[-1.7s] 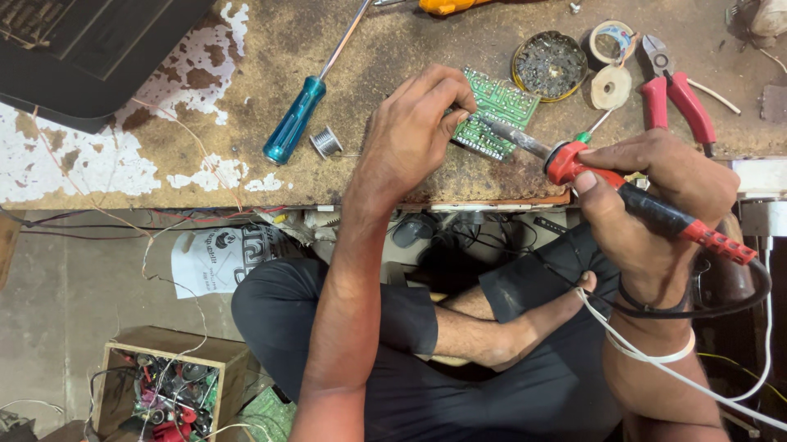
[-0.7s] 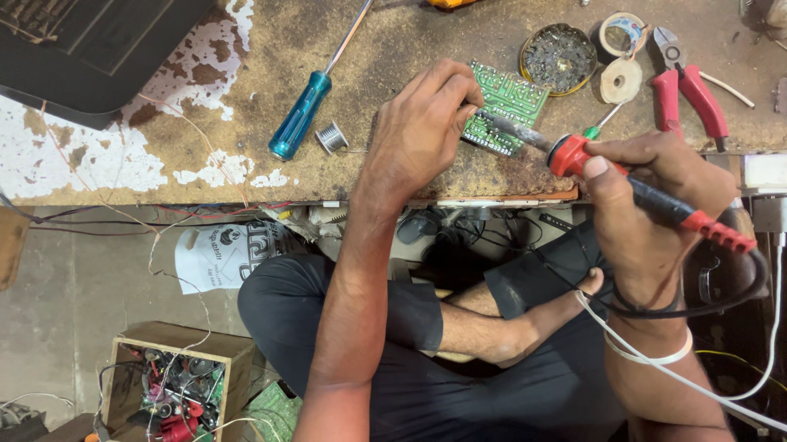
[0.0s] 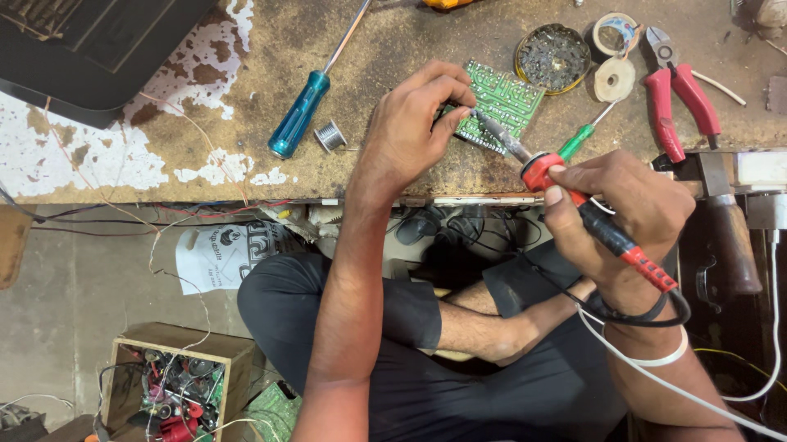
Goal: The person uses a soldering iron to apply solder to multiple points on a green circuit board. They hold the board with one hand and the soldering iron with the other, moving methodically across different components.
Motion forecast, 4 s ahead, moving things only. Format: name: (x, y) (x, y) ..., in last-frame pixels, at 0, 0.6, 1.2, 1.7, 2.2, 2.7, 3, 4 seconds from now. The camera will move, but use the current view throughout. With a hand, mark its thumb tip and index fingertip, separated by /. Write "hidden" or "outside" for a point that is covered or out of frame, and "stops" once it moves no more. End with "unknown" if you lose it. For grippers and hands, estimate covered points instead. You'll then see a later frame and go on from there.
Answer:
red and black soldering iron: (564, 192) (584, 180) (581, 177) (568, 182) (664, 130) (630, 85) (626, 84) (585, 187)
right hand: (547, 183)/(565, 176) (574, 169)/(590, 165) (570, 165)/(583, 166) (554, 177)/(572, 176) (662, 132)/(667, 130) (624, 80)/(631, 71) (615, 74)/(626, 61) (578, 190)/(585, 175)

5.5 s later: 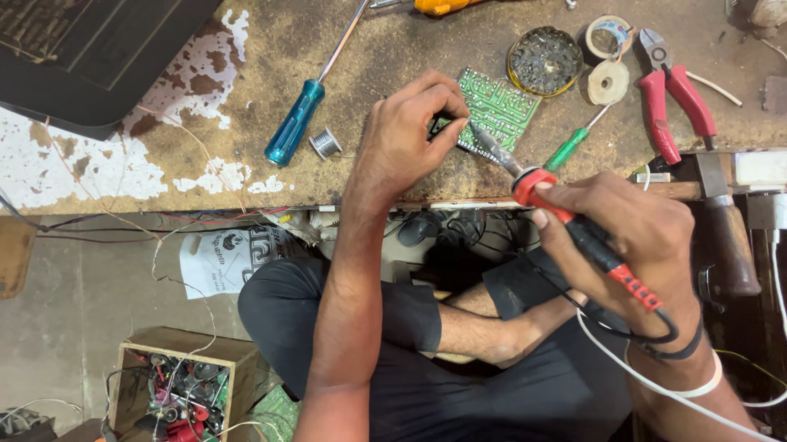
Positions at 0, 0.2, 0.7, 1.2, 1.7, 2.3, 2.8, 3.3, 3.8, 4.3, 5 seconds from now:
red and black soldering iron: (555, 206) (558, 198) (590, 203) (584, 195) (580, 189) (574, 188) (560, 191) (655, 117) (640, 111) (636, 113) (625, 110)
left hand: (464, 122)/(458, 113) (465, 122)/(459, 113) (466, 121)/(459, 111) (465, 123)/(460, 113) (466, 122)/(461, 112) (466, 120)/(460, 114) (466, 119)/(457, 113) (463, 120)/(457, 115) (458, 120)/(458, 102) (486, 128)/(462, 76) (455, 91)/(442, 46)
right hand: (542, 218)/(551, 196) (545, 201)/(554, 184) (581, 209)/(593, 187) (573, 196)/(584, 177) (572, 190)/(580, 177) (564, 192)/(573, 171) (544, 192)/(554, 177) (663, 109)/(662, 103) (651, 111)/(652, 104) (646, 103)/(649, 98) (631, 100)/(636, 93)

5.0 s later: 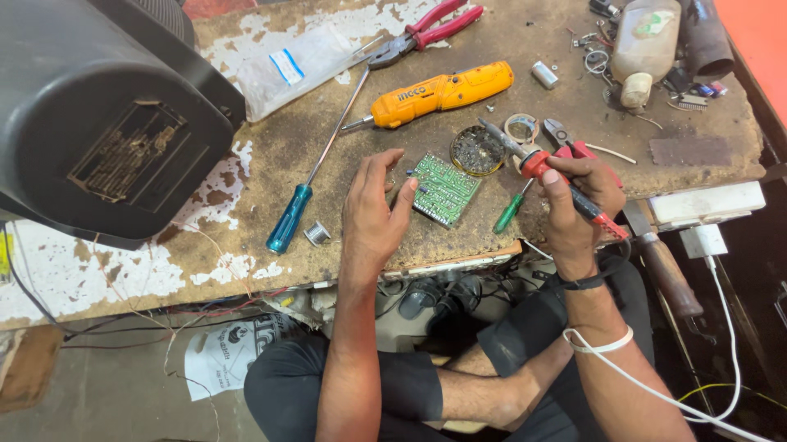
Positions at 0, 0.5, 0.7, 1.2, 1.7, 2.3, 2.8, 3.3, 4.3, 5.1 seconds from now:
red and black soldering iron: (550, 178) (546, 178) (546, 178) (540, 178) (540, 178) (541, 180) (541, 179) (541, 180) (541, 180) (526, 204)
green circuit board: (443, 189) (442, 190) (443, 189) (444, 187) (442, 188) (441, 188) (440, 189) (437, 190) (423, 183) (412, 175)
left hand: (413, 181)/(398, 151) (417, 180)/(400, 154) (417, 182)/(401, 155) (420, 178)/(402, 153) (420, 179)/(395, 156) (424, 183)/(398, 159) (427, 192)/(399, 161) (422, 190)/(399, 161) (410, 181)/(390, 152) (403, 177)/(376, 134)
right hand: (550, 171)/(555, 164) (545, 172)/(549, 164) (544, 170)/(548, 163) (536, 172)/(540, 166) (537, 173)/(540, 167) (536, 172)/(541, 167) (536, 173)/(541, 169) (535, 173)/(540, 168) (541, 175)/(545, 169) (523, 205)/(529, 197)

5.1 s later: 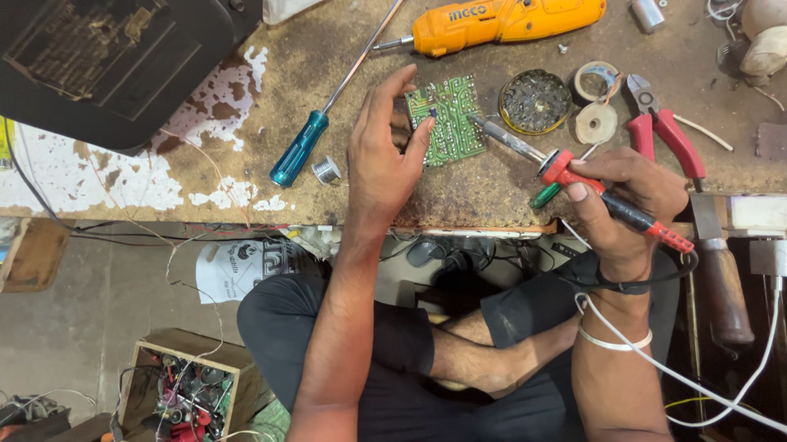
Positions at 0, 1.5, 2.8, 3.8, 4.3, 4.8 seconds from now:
right hand: (571, 180)/(581, 171) (556, 185)/(571, 168) (572, 181)/(584, 165) stops

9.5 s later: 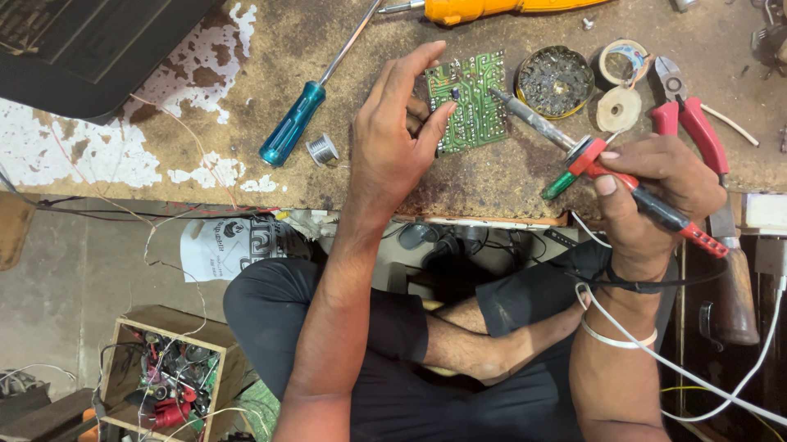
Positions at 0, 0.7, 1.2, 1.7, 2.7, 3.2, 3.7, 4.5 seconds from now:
red and black soldering iron: (606, 171) (626, 170) (643, 158) (638, 161) (590, 174) (597, 166) (590, 169) (576, 170)
green circuit board: (466, 101) (466, 99) (450, 83) (468, 77) (454, 101) (456, 101) (456, 100) (465, 95)
left hand: (454, 107)/(438, 44) (451, 109)/(432, 44) (446, 118)/(461, 110) (460, 115)/(467, 97) (433, 89)/(428, 57) (436, 87)/(428, 56) (435, 87)/(431, 55) (468, 146)/(428, 27)
right hand: (599, 172)/(612, 162) (625, 173)/(634, 157) (647, 165)/(655, 148) (643, 163)/(655, 148) (581, 176)/(596, 160) (586, 173)/(601, 161) (581, 175)/(596, 157) (570, 180)/(578, 164)

